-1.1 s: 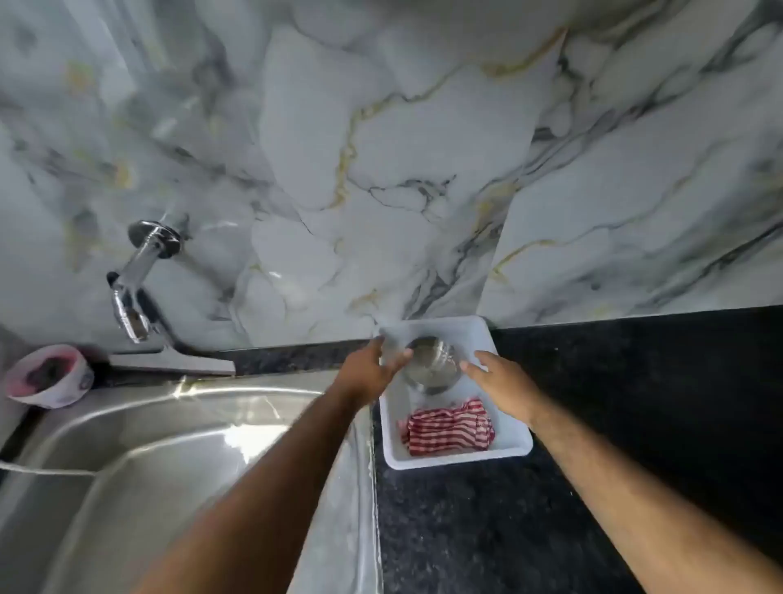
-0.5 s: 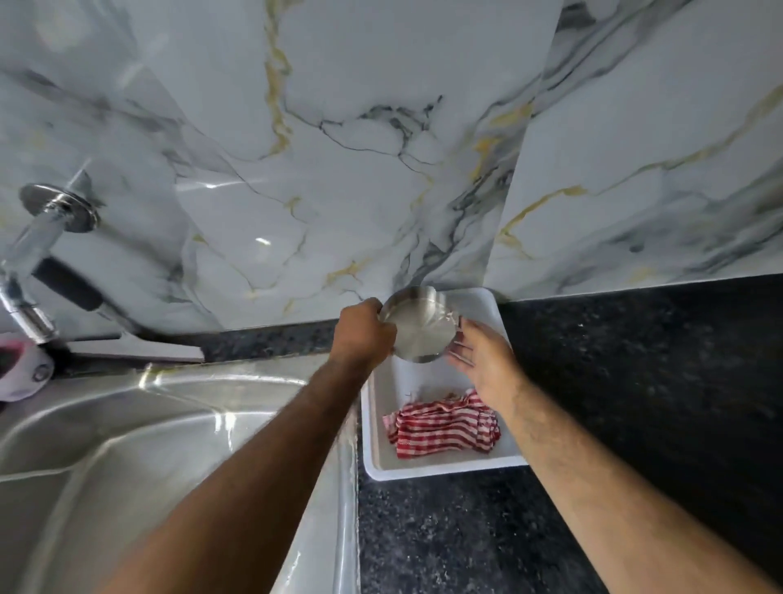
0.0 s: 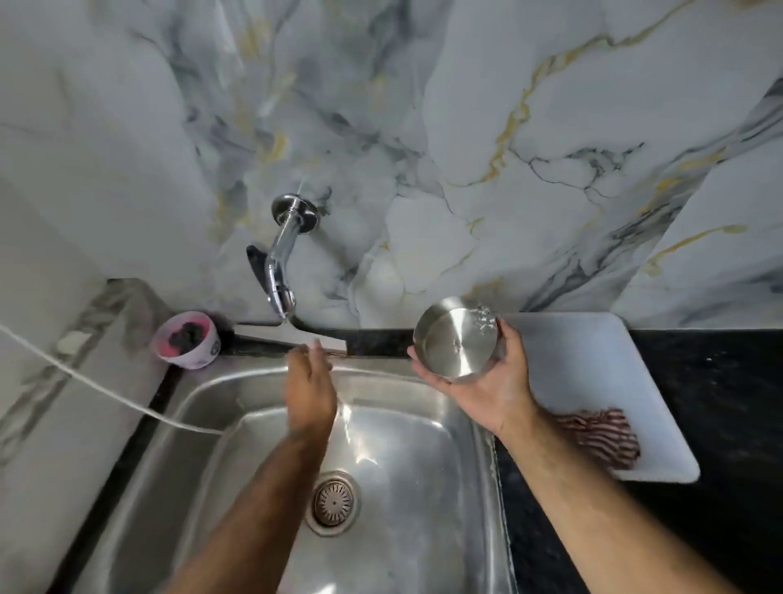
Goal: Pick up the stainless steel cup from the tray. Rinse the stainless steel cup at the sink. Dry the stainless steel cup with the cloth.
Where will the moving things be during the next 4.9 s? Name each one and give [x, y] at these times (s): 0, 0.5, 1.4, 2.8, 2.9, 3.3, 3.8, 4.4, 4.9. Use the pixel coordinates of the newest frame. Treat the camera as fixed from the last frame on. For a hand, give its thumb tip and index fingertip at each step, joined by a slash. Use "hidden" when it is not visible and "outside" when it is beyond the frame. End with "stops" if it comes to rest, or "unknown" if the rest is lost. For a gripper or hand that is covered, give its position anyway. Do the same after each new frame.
stainless steel cup: [455, 339] [328, 352] [292, 342] [347, 407] [382, 386] [652, 329] [696, 345] [490, 335] [424, 325]
red and white checked cloth: [599, 437] [599, 437] [599, 437] [599, 437] [599, 437] [599, 437] [569, 377] [470, 382] [413, 370]
left hand: [309, 340]/[317, 353] [295, 285]/[275, 280] [301, 295]/[279, 281] [313, 296]/[278, 309] [296, 313]/[277, 331] [536, 432]/[544, 425] [568, 385]/[569, 369] [482, 378]/[485, 373] [423, 355]/[433, 351]
right hand: [477, 313]/[437, 317] [344, 327]/[313, 332] [316, 320]/[272, 328] [325, 402]/[330, 388] [389, 366]/[374, 368] [683, 320]/[613, 311] [746, 335]/[678, 323] [509, 315]/[487, 302] [436, 310]/[407, 309]

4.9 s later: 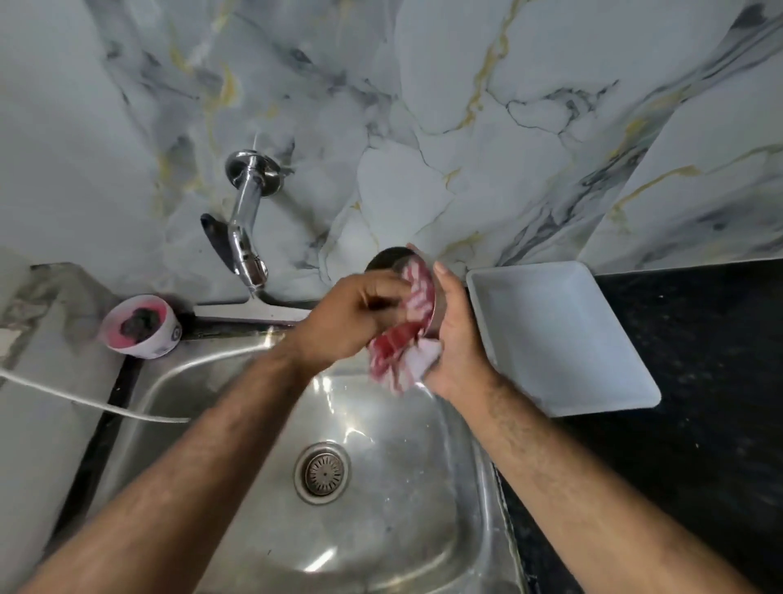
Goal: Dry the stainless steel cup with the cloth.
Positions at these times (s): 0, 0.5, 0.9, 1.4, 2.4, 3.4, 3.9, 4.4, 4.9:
stainless steel cup: [410, 284] [420, 293] [440, 303] [430, 303] [434, 280] [451, 346] [456, 342] [525, 292] [535, 313]
red and white checked cloth: [405, 331] [398, 296] [415, 297] [367, 299] [383, 305] [412, 322] [437, 331] [426, 259] [420, 358]
left hand: [413, 315]/[423, 309] [395, 289]/[398, 285] [412, 295]/[408, 293] [348, 274]/[368, 264] [371, 281]/[377, 279] [400, 289]/[408, 292] [427, 350]/[436, 341] [428, 264]/[430, 249] [408, 343]/[416, 335]
right hand: [422, 267]/[388, 270] [433, 252]/[387, 261] [439, 273]/[398, 277] [459, 265]/[456, 273] [484, 262]/[439, 264] [447, 296]/[402, 312] [447, 310]/[427, 305] [551, 260]/[516, 264] [564, 299]/[554, 300]

